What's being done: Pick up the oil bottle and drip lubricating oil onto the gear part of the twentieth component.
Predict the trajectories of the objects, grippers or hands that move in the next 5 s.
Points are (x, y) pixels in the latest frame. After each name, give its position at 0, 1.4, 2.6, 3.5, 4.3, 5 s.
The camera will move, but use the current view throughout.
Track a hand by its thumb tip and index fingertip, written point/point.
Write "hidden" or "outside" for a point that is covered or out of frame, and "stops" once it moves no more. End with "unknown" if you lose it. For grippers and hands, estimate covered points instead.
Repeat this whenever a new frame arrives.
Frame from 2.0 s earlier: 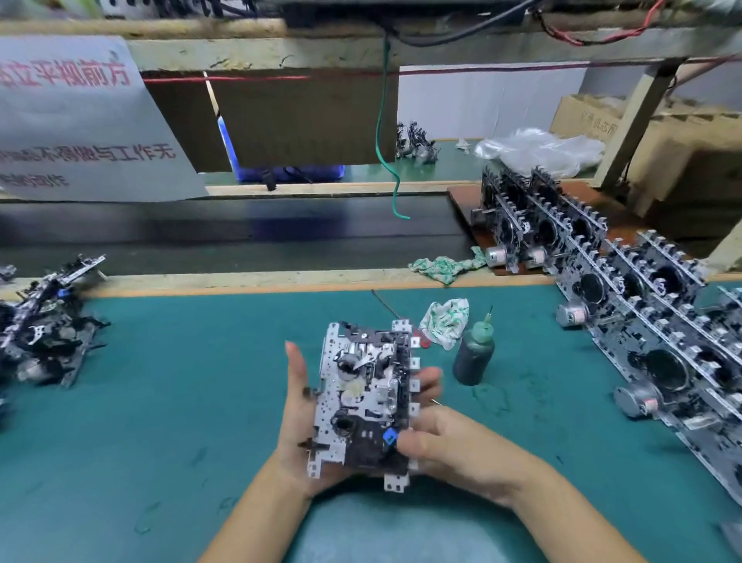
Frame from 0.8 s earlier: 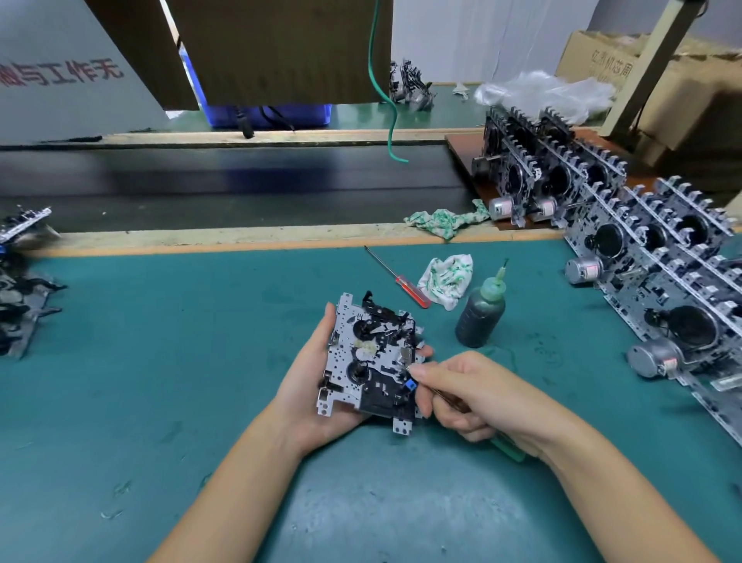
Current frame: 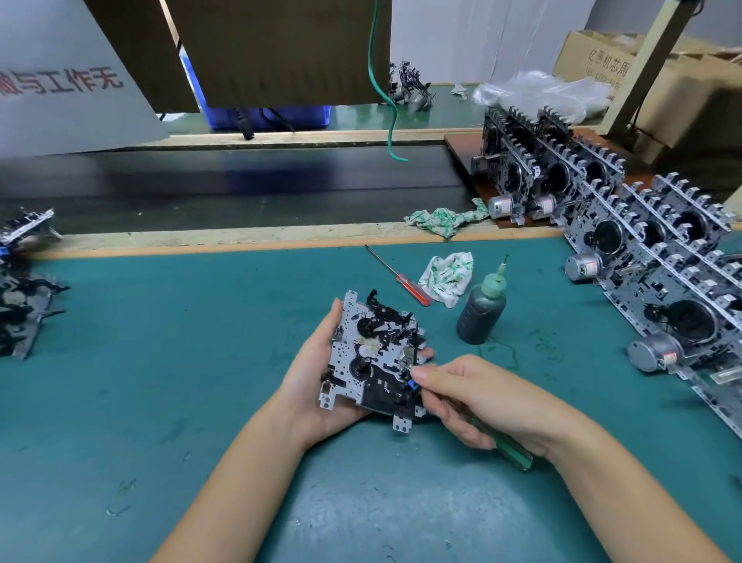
metal cassette mechanism: (376, 361) (354, 343) (375, 364) (377, 364) (370, 344) (395, 426)
dark oil bottle with green nozzle: (482, 309) (482, 309) (511, 304) (496, 308) (482, 302) (476, 310)
green-handled screwdriver: (475, 423) (449, 354) (479, 376) stops
left hand: (345, 299)/(409, 333) (293, 289)/(381, 305) (348, 310)/(414, 329) (349, 311)/(414, 329) (300, 292)/(398, 315) (370, 310)/(407, 406)
right hand: (406, 367)/(441, 416) (446, 313)/(447, 327) (507, 268)/(506, 304) (488, 275)/(484, 306) (461, 311)/(484, 281) (460, 471)/(468, 407)

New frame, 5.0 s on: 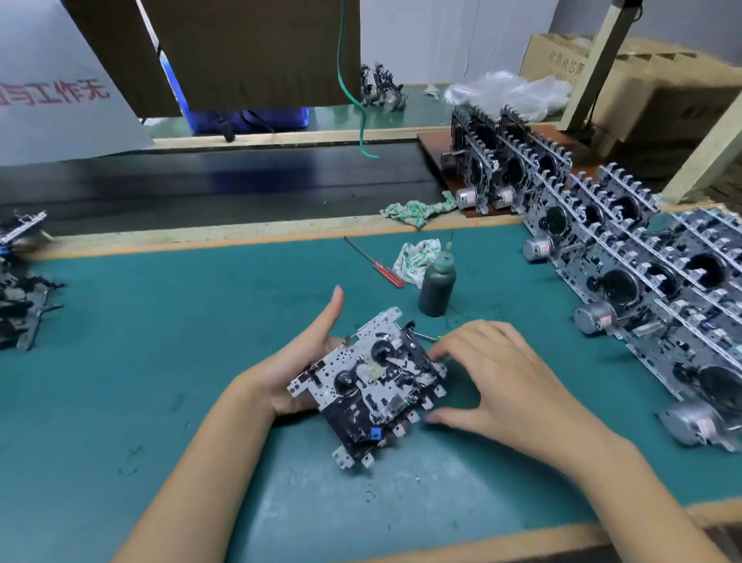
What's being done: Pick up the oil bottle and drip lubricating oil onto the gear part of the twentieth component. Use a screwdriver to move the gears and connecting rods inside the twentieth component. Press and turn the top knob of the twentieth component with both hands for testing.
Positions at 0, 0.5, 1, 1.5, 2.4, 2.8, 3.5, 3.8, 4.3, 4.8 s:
metal cassette mechanism: (371, 387) (399, 386) (402, 391) (406, 397) (402, 396) (403, 393) (403, 394) (403, 400) (405, 401) (392, 406)
left hand: (346, 287)/(381, 369) (411, 462)/(340, 409) (402, 450)/(329, 453) (391, 471)/(337, 460) (399, 456)/(325, 457) (383, 439)/(320, 452) (405, 477)/(324, 455) (403, 491)/(333, 472) (351, 388)/(323, 426) (334, 371)/(294, 420)
right hand: (429, 423)/(435, 369) (425, 427)/(464, 413) (430, 440)/(475, 429) (435, 434)/(478, 423) (433, 450)/(478, 436) (434, 463)/(484, 437) (435, 443)/(485, 442) (424, 449)/(483, 439) (460, 375)/(468, 430) (437, 369)/(481, 419)

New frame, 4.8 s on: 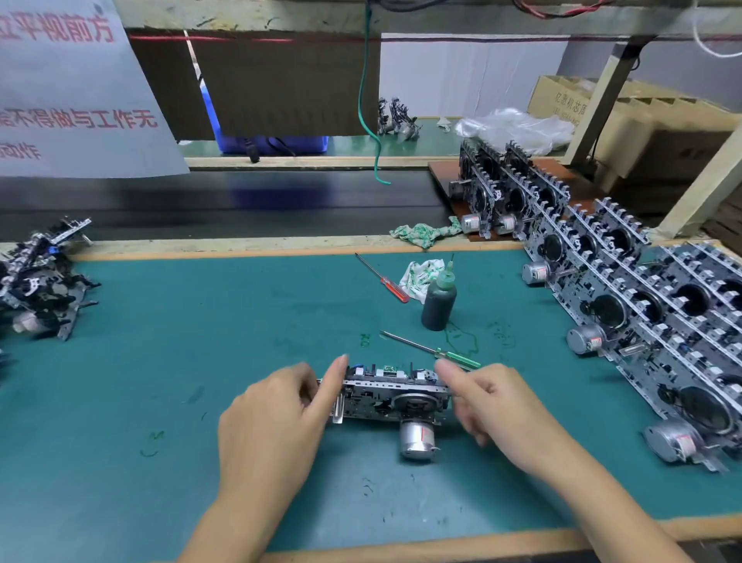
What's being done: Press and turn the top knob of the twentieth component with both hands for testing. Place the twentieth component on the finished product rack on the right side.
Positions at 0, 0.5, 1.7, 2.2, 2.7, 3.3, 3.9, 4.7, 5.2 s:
metal cassette mechanism: (392, 403) (407, 400) (409, 404) (409, 404) (408, 404) (407, 404) (436, 376) outside outside
left hand: (342, 366)/(303, 412) (404, 368)/(426, 362) (406, 372)/(425, 368) (405, 373)/(426, 366) (402, 372)/(423, 350) (412, 381)/(435, 363) (420, 352)/(408, 356) outside outside
right hand: (434, 370)/(473, 422) (401, 413)/(407, 380) (430, 426)/(446, 414) (410, 414)/(414, 381) (428, 411)/(422, 372) (449, 391)/(446, 373) (447, 362)/(480, 370) outside outside

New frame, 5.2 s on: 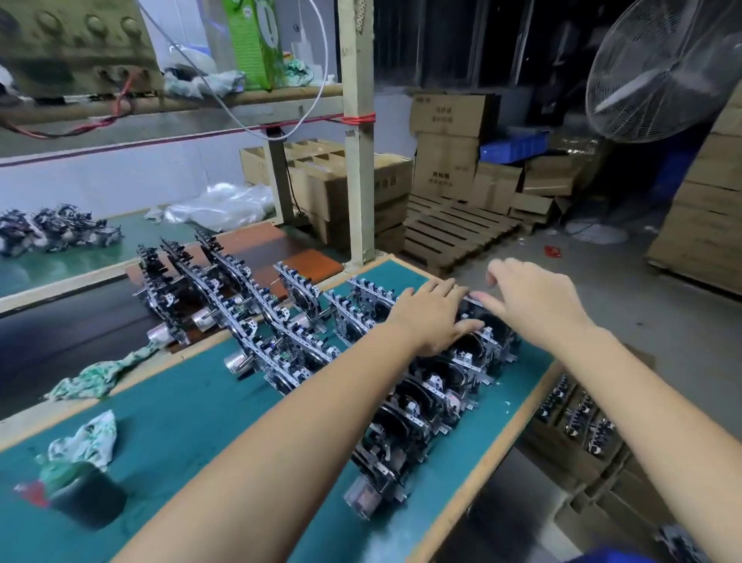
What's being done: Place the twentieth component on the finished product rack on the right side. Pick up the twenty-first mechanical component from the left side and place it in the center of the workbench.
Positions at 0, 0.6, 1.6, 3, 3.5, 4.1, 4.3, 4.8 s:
left hand: (482, 320)/(467, 280) outside unknown
right hand: (473, 285)/(497, 284) outside unknown

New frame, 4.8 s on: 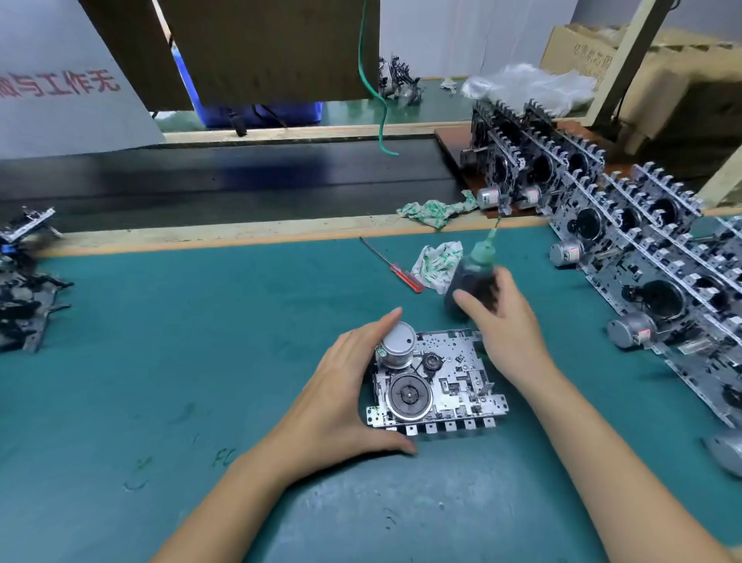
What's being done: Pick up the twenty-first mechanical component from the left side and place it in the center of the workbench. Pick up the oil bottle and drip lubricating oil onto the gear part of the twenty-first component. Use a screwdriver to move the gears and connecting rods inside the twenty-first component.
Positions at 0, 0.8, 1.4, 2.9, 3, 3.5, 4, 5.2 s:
metal cassette mechanism: (435, 381) (430, 383) (445, 391) (389, 339) (389, 339) (397, 333) (411, 361) (344, 328)
dark oil bottle with green nozzle: (472, 282) (475, 303) (523, 285) (484, 307) (485, 308) (512, 266) (484, 294) (484, 294)
green-handled screwdriver: (479, 361) (479, 361) (479, 361) (479, 361) (479, 361) (479, 361) (479, 361) (438, 340)
left hand: (423, 452)/(411, 309) (424, 454)/(404, 308) (438, 389)/(415, 320) (407, 326)/(435, 311) (408, 324)/(455, 304) (368, 300)/(373, 287) (412, 332)/(394, 308) (312, 282)/(376, 286)
right hand: (453, 290)/(463, 270) (464, 280)/(456, 296) (518, 252)/(504, 270) (465, 289)/(457, 300) (463, 291)/(460, 298) (503, 263)/(528, 259) (481, 288)/(511, 263) (421, 339)/(429, 327)

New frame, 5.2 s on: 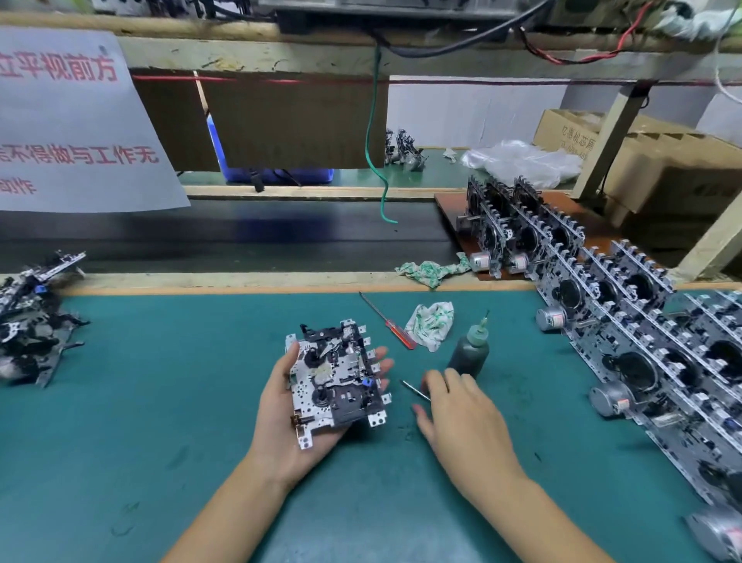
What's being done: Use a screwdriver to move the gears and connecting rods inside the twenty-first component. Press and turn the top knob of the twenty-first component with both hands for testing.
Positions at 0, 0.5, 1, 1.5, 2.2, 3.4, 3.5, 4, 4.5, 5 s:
metal cassette mechanism: (336, 381) (366, 406) (368, 409) (370, 410) (369, 402) (403, 446) (401, 444) (405, 443) (410, 445) (413, 449)
green-handled screwdriver: (427, 397) (461, 446) (459, 463) (468, 469) (470, 458) hidden hidden hidden hidden hidden
left hand: (310, 336)/(369, 342) (337, 348)/(401, 381) (337, 349)/(401, 384) (343, 352)/(400, 383) (328, 346)/(400, 383) (407, 531)/(349, 481) (405, 519)/(329, 494) (396, 494)/(330, 501) (385, 497)/(327, 497) (412, 541)/(329, 505)
right hand: (409, 395)/(418, 384) (407, 404)/(419, 445) (400, 415)/(412, 458) (398, 413)/(430, 468) (417, 394)/(439, 454) (437, 484)/(474, 472) (437, 479)/(471, 470) (430, 496)/(473, 478) (434, 495)/(481, 484) (439, 487)/(483, 482)

